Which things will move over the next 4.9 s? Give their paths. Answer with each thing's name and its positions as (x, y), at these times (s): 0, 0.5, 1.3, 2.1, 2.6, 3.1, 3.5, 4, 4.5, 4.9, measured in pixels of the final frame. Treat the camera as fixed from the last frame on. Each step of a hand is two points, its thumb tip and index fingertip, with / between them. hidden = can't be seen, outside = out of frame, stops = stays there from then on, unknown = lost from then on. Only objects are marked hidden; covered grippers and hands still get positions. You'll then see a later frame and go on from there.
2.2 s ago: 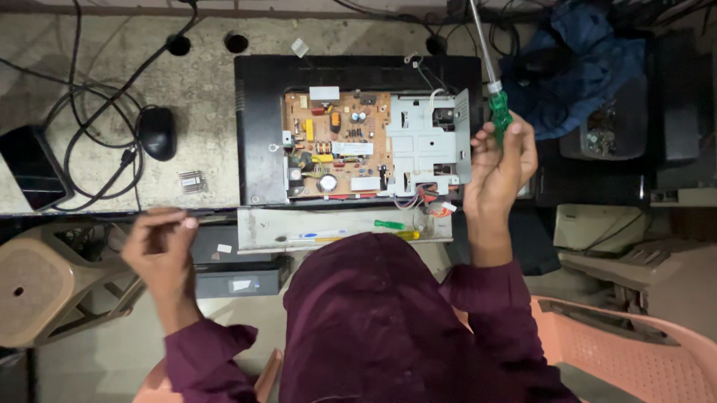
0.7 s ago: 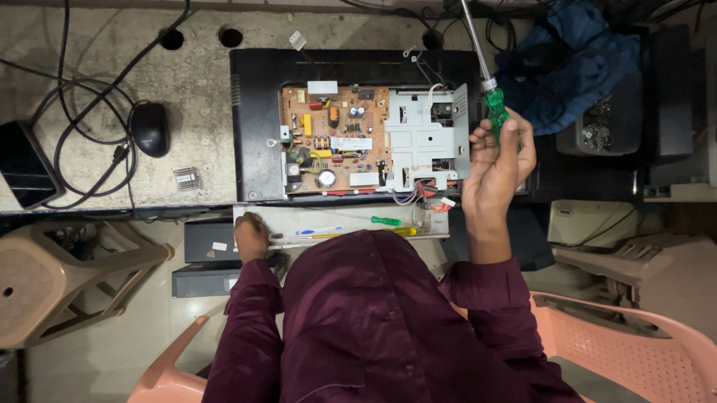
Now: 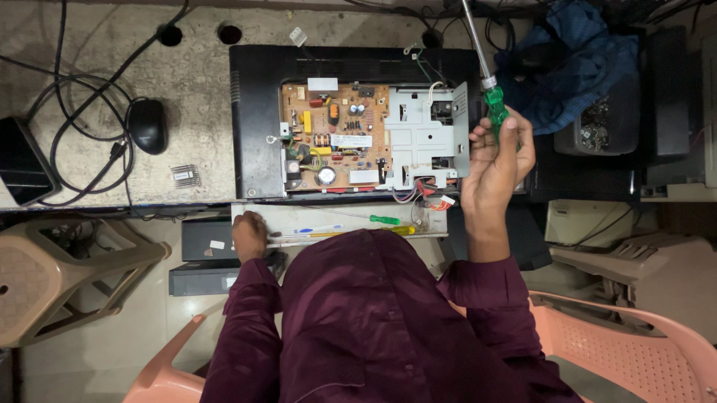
large green-handled screwdriver: (488, 79) (487, 79) (479, 85) (326, 149) (311, 156) hidden hidden hidden hidden hidden
left hand: (259, 222)/(258, 218) (262, 221)/(261, 217) (247, 201)/(242, 199) (307, 185)/(305, 147) (302, 181)/(297, 151) (283, 181)/(274, 146) (280, 186)/(279, 157) (278, 188)/(271, 151) (282, 179)/(270, 160) (276, 187)/(272, 153)
right hand: (512, 119)/(502, 112) (512, 118)/(501, 111) (527, 117)/(535, 100) (307, 169)/(316, 131) (292, 176)/(300, 135) (245, 175)/(267, 131) (263, 180)/(277, 148) (250, 196)/(259, 142) (282, 189)/(239, 157) (245, 192)/(260, 141)

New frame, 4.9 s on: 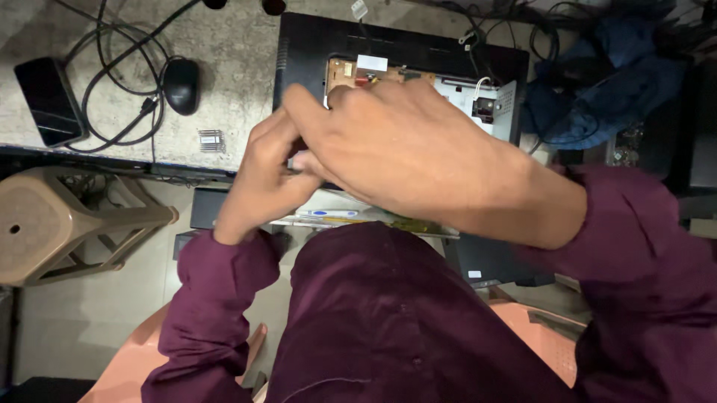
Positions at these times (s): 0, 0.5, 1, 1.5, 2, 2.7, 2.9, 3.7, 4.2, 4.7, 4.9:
left hand: (324, 162)/(326, 127) (336, 168)/(325, 143) (327, 165)/(320, 135) (326, 160)/(329, 147) (316, 165)/(315, 134) (325, 173)/(318, 135) (335, 172)/(324, 139) (325, 178)/(322, 137) (331, 169)/(327, 122) (324, 173)/(321, 134) (330, 170)/(325, 133)
right hand: (304, 161)/(326, 112) (342, 161)/(288, 139) (318, 161)/(329, 117) (349, 149)/(304, 117) (304, 159)/(331, 114) (327, 179)/(328, 130) (314, 177)/(323, 133) (309, 170)/(324, 128) (309, 172)/(312, 117) (313, 168)/(314, 116) (297, 167)/(322, 118)

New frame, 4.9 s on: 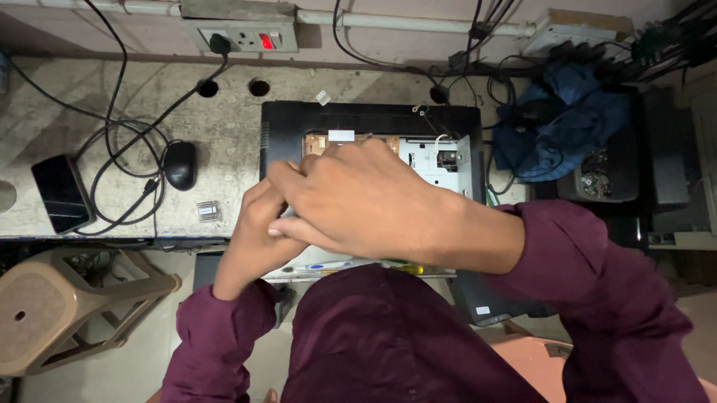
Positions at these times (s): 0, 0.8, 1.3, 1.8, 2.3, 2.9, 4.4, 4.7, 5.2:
large green-handled screwdriver: hidden hidden hidden hidden hidden hidden hidden (301, 185) (316, 195)
left hand: (316, 224)/(309, 192) (308, 228)/(305, 197) (312, 222)/(304, 192) (309, 234)/(299, 204) (311, 235)/(300, 196) (310, 239)/(303, 206) (312, 237)/(301, 202) (310, 237)/(306, 202) (300, 223)/(295, 193)
right hand: (283, 226)/(303, 183) (287, 221)/(293, 181) (286, 222)/(279, 178) (298, 229)/(285, 189) (298, 242)/(295, 188) (303, 237)/(292, 191) (293, 244)/(285, 185) (314, 233)/(289, 187) (308, 230)/(310, 194)

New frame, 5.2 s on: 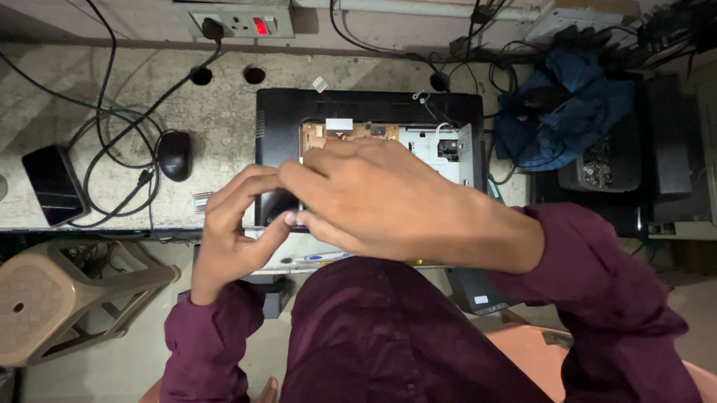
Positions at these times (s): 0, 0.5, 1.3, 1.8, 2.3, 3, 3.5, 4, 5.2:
large green-handled screwdriver: (309, 187) (325, 198) (419, 156) (428, 150) (414, 137) (347, 101) (345, 98) (327, 96) (305, 72)
left hand: (294, 216)/(288, 184) (309, 223)/(302, 190) (208, 223)/(208, 215) (261, 252)/(262, 248) (268, 250)/(263, 247) (272, 249)/(266, 246) (268, 241)/(263, 241) (228, 188)/(226, 188) (321, 95)/(309, 74)
right hand: (301, 223)/(302, 185) (317, 218)/(319, 171) (482, 145)/(503, 124) (484, 143)/(496, 137) (448, 129)/(469, 124) (354, 79)/(377, 63) (353, 76)/(372, 57) (322, 78)/(337, 44) (300, 83)/(284, 50)

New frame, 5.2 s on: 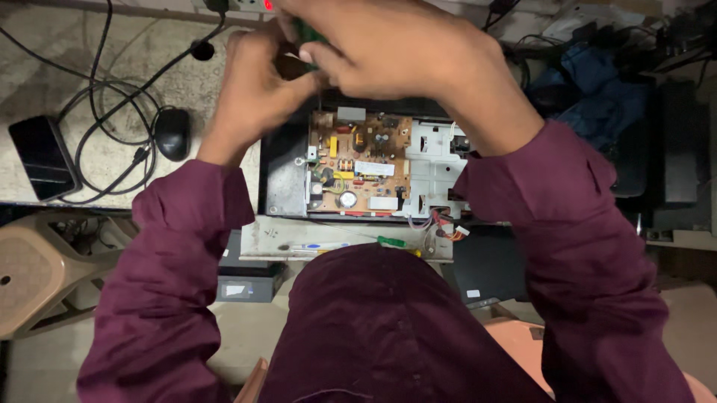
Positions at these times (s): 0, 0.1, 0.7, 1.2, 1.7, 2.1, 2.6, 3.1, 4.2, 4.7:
large green-handled screwdriver: (310, 45) (304, 44) (312, 36) (307, 29) (302, 23) (311, 39) (321, 57) (312, 26) (298, 47) hidden
left hand: (326, 72)/(314, 49) (321, 65)/(304, 35) (315, 71)/(308, 36) (323, 62)/(323, 28) (322, 58)/(312, 9) (317, 62)/(314, 23) (316, 57)/(315, 33) (320, 57)/(311, 24) (393, 385)/(414, 356) (312, 70)/(313, 41)
right hand: (304, 55)/(289, 19) (303, 56)/(284, 12) (308, 47)/(298, 11) (300, 37)/(312, 13) (286, 40)/(315, 9) (298, 39)/(312, 17) (304, 33)/(315, 14) (289, 35)/(306, 3) (288, 59)/outside (280, 30)/(294, 2)

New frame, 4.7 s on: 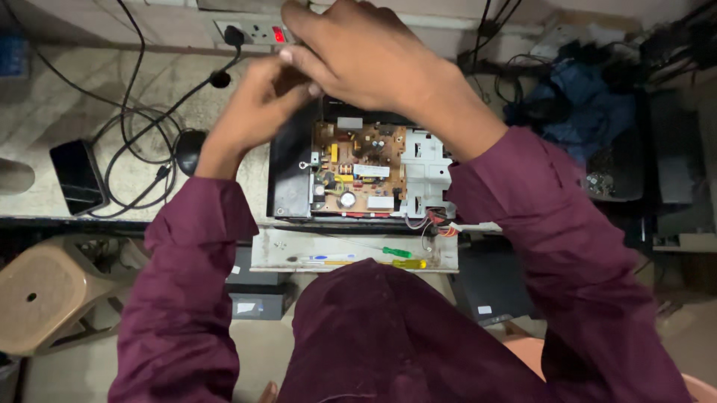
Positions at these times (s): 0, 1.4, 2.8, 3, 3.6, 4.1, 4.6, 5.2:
right hand: (291, 56)/(303, 34) (286, 68)/(296, 32) (299, 68)/(312, 31) (315, 68)/(314, 33) (312, 67)/(321, 32) (316, 65)/(328, 38) (307, 69)/(316, 31) (321, 76)/(324, 34)

